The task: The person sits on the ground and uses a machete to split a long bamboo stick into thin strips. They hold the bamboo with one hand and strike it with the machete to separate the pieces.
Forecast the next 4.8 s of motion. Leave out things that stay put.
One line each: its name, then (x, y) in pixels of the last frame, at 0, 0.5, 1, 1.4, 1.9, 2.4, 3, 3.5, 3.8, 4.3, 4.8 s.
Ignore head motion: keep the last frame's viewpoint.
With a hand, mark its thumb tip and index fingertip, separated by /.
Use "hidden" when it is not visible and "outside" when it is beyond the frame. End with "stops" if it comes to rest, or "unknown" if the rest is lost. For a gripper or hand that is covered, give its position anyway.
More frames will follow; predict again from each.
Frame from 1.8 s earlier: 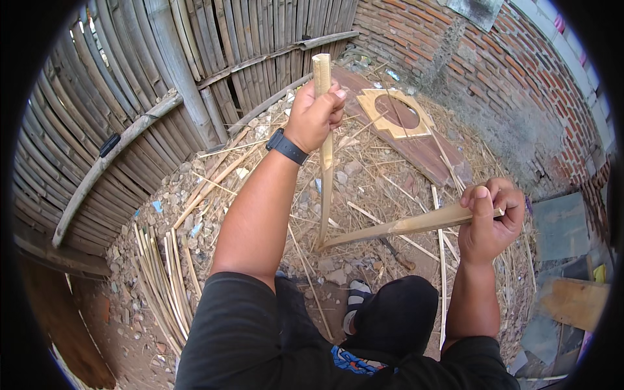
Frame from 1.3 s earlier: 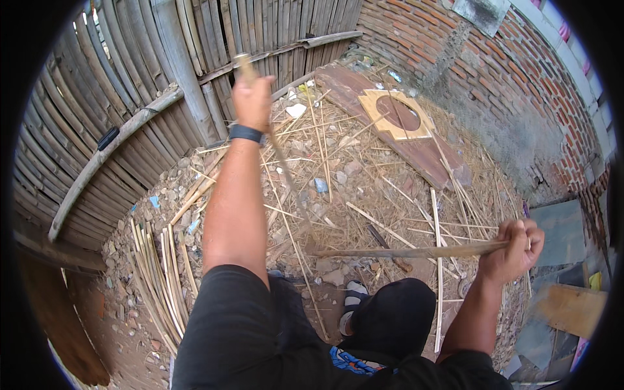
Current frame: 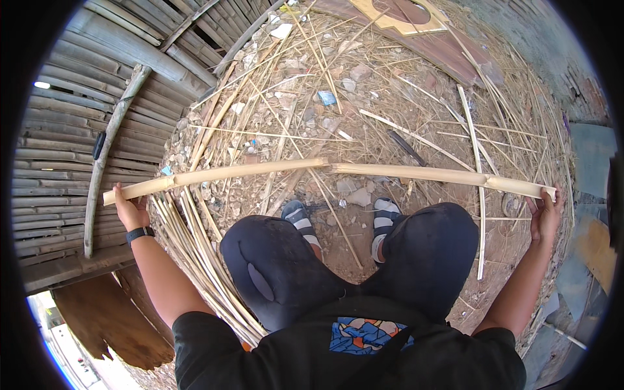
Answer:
wide split bamboo slat: (219, 174) (224, 192) (295, 202) stops
wide split bamboo slat: (444, 175) (446, 181) (454, 160) (398, 103) (335, 98) (283, 93) (331, 39) (353, 41) (349, 43) (353, 45) (355, 45)
machete with wooden handle: (414, 155) (414, 155) (414, 155) (414, 155) (414, 155) (410, 158) (414, 157) (511, 101) (513, 27) (442, 16) (436, 14)
left hand: (114, 188)/(119, 182) (114, 201)/(117, 197) (158, 210)/(161, 208) (262, 86)/(268, 97) (203, 57)/(205, 62) (231, 46)/(219, 47) (354, 45)/(334, 42) (369, 54)/(352, 46) (365, 55)/(348, 48) (366, 60)/(350, 50) (372, 59)/(350, 55)
right hand: (545, 188)/(552, 182) (544, 204)/(546, 196) (551, 219)/(550, 213) (530, 181)/(526, 170) (470, 156)/(457, 153) (430, 187)/(433, 173) (432, 184)/(436, 178) (524, 170)/(513, 165) (560, 159)/(534, 140) (519, 139)/(496, 142) (514, 140)/(485, 130)

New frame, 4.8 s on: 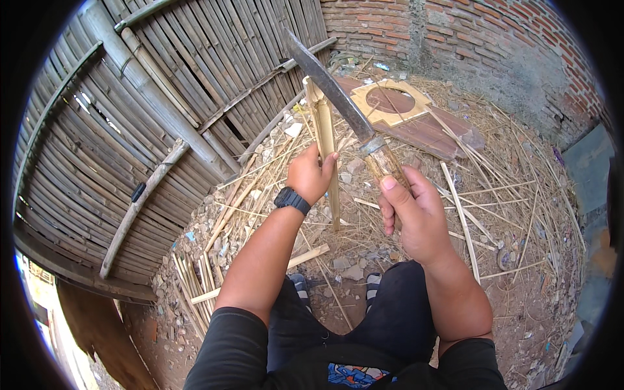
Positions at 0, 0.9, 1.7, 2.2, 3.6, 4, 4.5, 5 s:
wide split bamboo slat: (326, 146) (328, 145) (330, 147) (334, 152) (287, 179) (293, 178) (312, 169) (311, 166)
machete with wooden handle: (355, 118) (355, 119) (354, 118) (355, 124) (185, 142) (181, 140) (225, 130) (257, 119)
long narrow bamboo stick: (467, 234) (467, 234) (467, 234) (467, 234) (466, 244) (467, 244) (464, 240) (482, 157)
left hand: (336, 155)/(323, 154) (337, 156)/(325, 155) (335, 168)/(316, 148) (290, 121)/(279, 117) (169, 188)/(186, 204) (169, 184)/(187, 202) (200, 166)/(213, 191) (225, 146)/(230, 174)
right hand: (385, 179)/(378, 182) (385, 184)/(378, 180) (377, 181)/(375, 176) (370, 187)/(377, 183) (468, 315)/(481, 307) (473, 312)/(483, 306) (473, 315)/(477, 311) (515, 304)/(510, 307)

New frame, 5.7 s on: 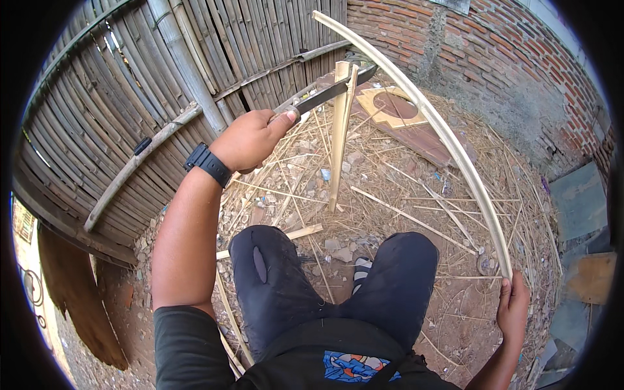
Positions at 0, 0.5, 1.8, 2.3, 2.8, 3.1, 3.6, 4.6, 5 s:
machete with wooden handle: (318, 99) (319, 101) (314, 115) (319, 125) (319, 117) (325, 123) (329, 122) (332, 144) (331, 139)
long narrow bamboo stick: (444, 132) (481, 115) (575, 146) (419, 148) (544, 129) (420, 143) (537, 124) (408, 163) (543, 131)
left hand: (294, 113)/(273, 138) (296, 121)/(276, 141) (295, 134)/(278, 149) (305, 142)/(287, 155) (308, 136)/(291, 149) (314, 140)/(295, 153) (321, 140)/(302, 151) (322, 159)/(308, 168) (323, 155)/(309, 164)
right hand: (508, 278)/(507, 279) (505, 276)/(502, 276) (534, 262)/(526, 260) (483, 267)/(482, 271) (506, 239)/(501, 238) (484, 256)/(483, 262) (507, 235)/(503, 232) (469, 256)/(471, 258) (521, 219)/(513, 219)

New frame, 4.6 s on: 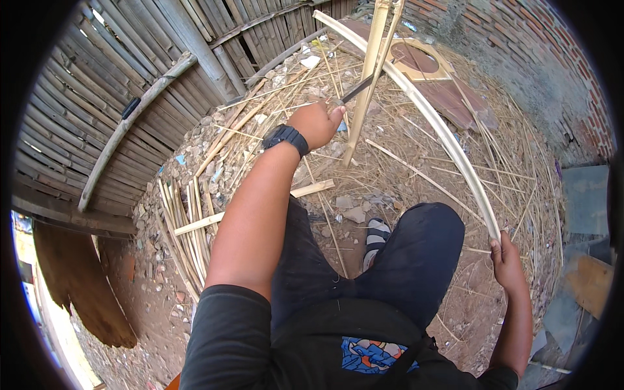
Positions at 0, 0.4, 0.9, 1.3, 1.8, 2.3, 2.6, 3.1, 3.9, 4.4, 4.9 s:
wide split bamboo slat: (367, 78) (363, 72) (365, 74) (354, 73) (367, 74) (363, 79) (366, 80) (362, 82) (361, 83) (361, 83) (354, 85)
machete with wooden handle: (354, 93) (352, 86) (353, 108) (348, 96) (357, 113) (354, 112) (355, 124) (355, 119) (351, 130) (352, 128) (346, 126)
long narrow bamboo stick: (436, 122) (585, 128) (426, 128) (565, 122) (418, 131) (429, 123) (412, 137) (418, 135) (403, 158) (496, 127) (404, 158)
left hand: (342, 109)/(324, 119) (343, 104)/(323, 114) (344, 126)/(326, 134) (337, 116)/(320, 126) (347, 132)/(330, 142) (346, 133)/(330, 141) (348, 145)/(332, 152) (346, 140)/(332, 148) (343, 145)/(327, 152) (342, 143)/(326, 151) (339, 138)/(326, 148)
right hand: (495, 239)/(496, 242) (556, 216)/(546, 212) (484, 232)/(487, 238) (530, 198)/(522, 194) (475, 220)/(476, 226) (469, 221)/(469, 222) (468, 228)/(467, 236) (461, 238)/(463, 236) (455, 243)/(456, 242) (495, 222)/(488, 223) (454, 248)/(455, 251)

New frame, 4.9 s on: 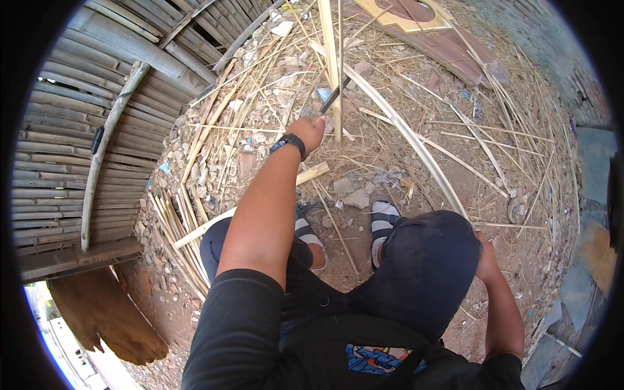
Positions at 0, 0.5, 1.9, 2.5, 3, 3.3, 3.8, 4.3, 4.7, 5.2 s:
wide split bamboo slat: (331, 49) (328, 48) (343, 49) (329, 51) (331, 52) (334, 51) (333, 41) (335, 50) (344, 48) (343, 51)
machete with wooden handle: (330, 100) (331, 100) (338, 106) (331, 105) (334, 104) (335, 104) (336, 96) (340, 105) stops
long narrow bamboo stick: (407, 130) (538, 95) (453, 90) (419, 137) (441, 113) (424, 129) (539, 98) (491, 92) (407, 132) (545, 89)
left hand: (323, 118)/(311, 130) (319, 123)/(304, 132) (327, 127)/(310, 134) (322, 124)/(307, 136) (322, 125)/(307, 134) (324, 125)/(309, 134) (326, 121)/(311, 133) (333, 129)/(319, 140) stops
right hand: (470, 238)/(472, 240) (517, 189)/(509, 190) (495, 223)/(490, 226) (472, 257)/(468, 258) (481, 244)/(481, 242) (486, 248)/(485, 250) (526, 229)/(517, 228) (509, 213)/(502, 216) (479, 238)/(481, 236) (502, 228)/(499, 225)

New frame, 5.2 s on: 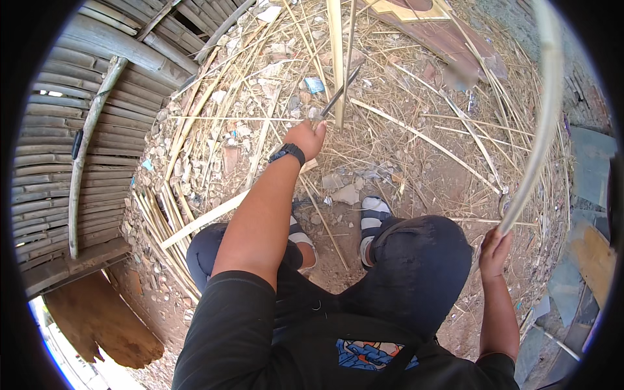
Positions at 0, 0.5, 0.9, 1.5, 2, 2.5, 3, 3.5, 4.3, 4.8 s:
wide split bamboo slat: (336, 39) (339, 38) (347, 39) (341, 44) (353, 43) (342, 42) (341, 47) (347, 45) (322, 63) (318, 61)
machete with wooden handle: (334, 98) (334, 101) (337, 100) (338, 97) (340, 106) (337, 107) (338, 107) (340, 107) (334, 139) (331, 144)
long narrow bamboo stick: (551, 97) (513, 96) (409, 138) (503, 103) (473, 102) (404, 149) (463, 108) (477, 107) (408, 140) (455, 176)
left hand: (326, 124)/(309, 132) (327, 123)/(309, 131) (331, 119)/(314, 127) (330, 120)/(313, 127) (334, 124)/(317, 133) (331, 126)/(315, 135) (332, 127)/(316, 136) (334, 128)/(317, 136) (327, 155)/(312, 162) (323, 150)/(309, 168)
right hand: (495, 232)/(493, 228) (502, 231)/(496, 229) (456, 241)/(451, 243) (476, 230)/(473, 228) (485, 232)/(479, 233) (447, 256)/(447, 251) (469, 236)/(460, 239) (485, 240)/(480, 243) (450, 263)/(450, 259) (461, 267)/(464, 264)

